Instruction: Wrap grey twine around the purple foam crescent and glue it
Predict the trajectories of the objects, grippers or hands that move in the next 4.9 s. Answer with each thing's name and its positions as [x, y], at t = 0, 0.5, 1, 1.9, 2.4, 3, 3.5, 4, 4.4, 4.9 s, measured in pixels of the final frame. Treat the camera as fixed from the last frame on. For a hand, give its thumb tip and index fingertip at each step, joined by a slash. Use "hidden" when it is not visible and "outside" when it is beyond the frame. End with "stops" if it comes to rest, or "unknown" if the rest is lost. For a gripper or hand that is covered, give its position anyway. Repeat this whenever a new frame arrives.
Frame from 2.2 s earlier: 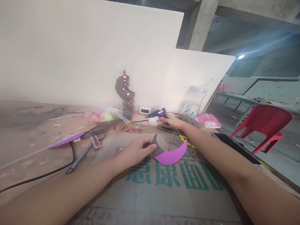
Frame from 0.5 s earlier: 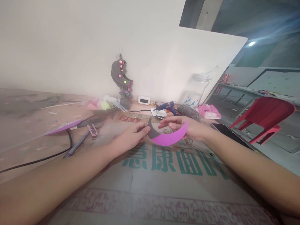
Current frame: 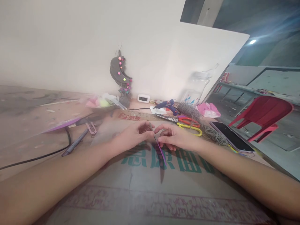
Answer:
purple foam crescent partly wrapped in grey twine: [160, 146] [153, 141] [154, 139] [154, 138] [153, 138] [150, 139] stops
dark blue hot glue gun: [168, 104] [168, 104] [168, 104] [182, 91] [180, 123] [173, 133] stops
left hand: [156, 132]/[155, 131] [151, 125]/[149, 124] [149, 122]/[144, 128] [148, 123]/[144, 128] [146, 123]/[142, 128] stops
right hand: [157, 139]/[156, 135] [165, 142]/[164, 144] [179, 110]/[177, 105] [173, 99]/[171, 102] [174, 128]/[174, 132] [167, 139]/[173, 140] stops

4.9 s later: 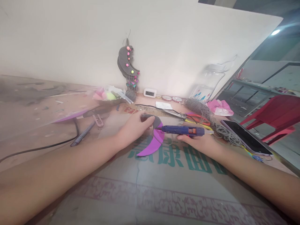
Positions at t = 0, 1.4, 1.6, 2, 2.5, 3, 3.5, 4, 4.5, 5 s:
dark blue hot glue gun: [183, 131] [185, 127] [185, 126] [185, 125] [186, 124] [195, 104] [175, 96] stops
right hand: [176, 136]/[180, 135] [178, 130]/[181, 127] [178, 130]/[182, 128] [180, 128]/[182, 128] [180, 128]/[182, 127] [189, 108]/[186, 114] [172, 100]/[173, 103] [176, 106]/[177, 105] [171, 134]/[180, 132] [172, 137]/[168, 133]

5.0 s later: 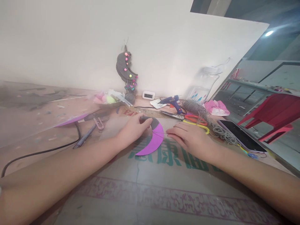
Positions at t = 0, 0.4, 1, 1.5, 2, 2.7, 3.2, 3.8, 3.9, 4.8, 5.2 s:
purple foam crescent partly wrapped in grey twine: [159, 136] [159, 139] [161, 143] [162, 145] [164, 148] [164, 139] [170, 136] [172, 139] [172, 141] [169, 148] [170, 148]
right hand: [170, 137]/[166, 134] [172, 127]/[172, 130] [171, 128]/[170, 130] [171, 128]/[170, 130] [172, 128]/[171, 130] [180, 121]/[178, 115] [171, 126]/[175, 135] [175, 124]/[174, 129] [175, 125]/[171, 120] [169, 131]/[165, 132] [169, 129]/[163, 127]

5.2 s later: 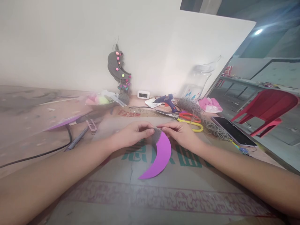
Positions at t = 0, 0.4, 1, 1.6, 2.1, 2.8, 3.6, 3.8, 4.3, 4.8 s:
purple foam crescent partly wrapped in grey twine: [164, 147] [161, 131] [166, 126] [168, 123] [167, 125] [160, 126] [165, 120] [160, 125] [164, 125] [163, 124]
left hand: [155, 130]/[154, 136] [149, 120]/[148, 125] [148, 121]/[149, 115] [147, 118]/[146, 117] [147, 119]/[146, 117] [143, 114]/[142, 113] [152, 122]/[152, 125] [155, 128]/[153, 129] [154, 121]/[150, 118] [155, 123]/[150, 133]
right hand: [162, 128]/[157, 126] [163, 125]/[166, 132] [166, 120]/[168, 127] [168, 117]/[169, 125] [167, 119]/[168, 126] [161, 127]/[165, 135] [167, 122]/[171, 124] [168, 128]/[170, 128] [169, 131]/[171, 136] [168, 131]/[170, 136]

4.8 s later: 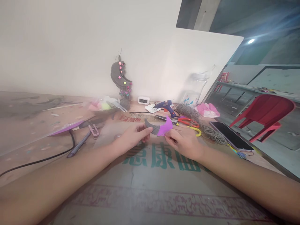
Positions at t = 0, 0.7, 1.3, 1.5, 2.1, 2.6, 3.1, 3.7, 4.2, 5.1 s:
purple foam crescent partly wrapped in grey twine: [163, 129] [163, 126] [162, 127] [162, 128] [161, 127] [155, 124] [155, 123] stops
dark blue hot glue gun: [165, 105] [165, 105] [165, 105] [164, 104] [172, 97] [182, 111] [172, 128] [170, 130] stops
left hand: [154, 128]/[150, 138] [150, 126]/[145, 132] [150, 126]/[147, 133] [150, 126]/[148, 132] [150, 127]/[147, 132] [146, 123]/[141, 129] stops
right hand: [167, 135]/[170, 140] [168, 123]/[170, 128] [170, 112]/[170, 107] [166, 113]/[168, 112] [169, 106]/[171, 108] [176, 119]/[175, 119] [169, 133]/[169, 133] [167, 135]/[172, 137] stops

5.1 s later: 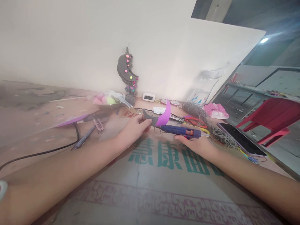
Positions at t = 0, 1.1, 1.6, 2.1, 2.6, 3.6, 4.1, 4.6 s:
right hand: [174, 135]/[179, 136] [175, 133]/[179, 132] [175, 133]/[179, 131] [176, 134]/[178, 132] [177, 133]/[178, 131] [177, 132]/[180, 130] stops

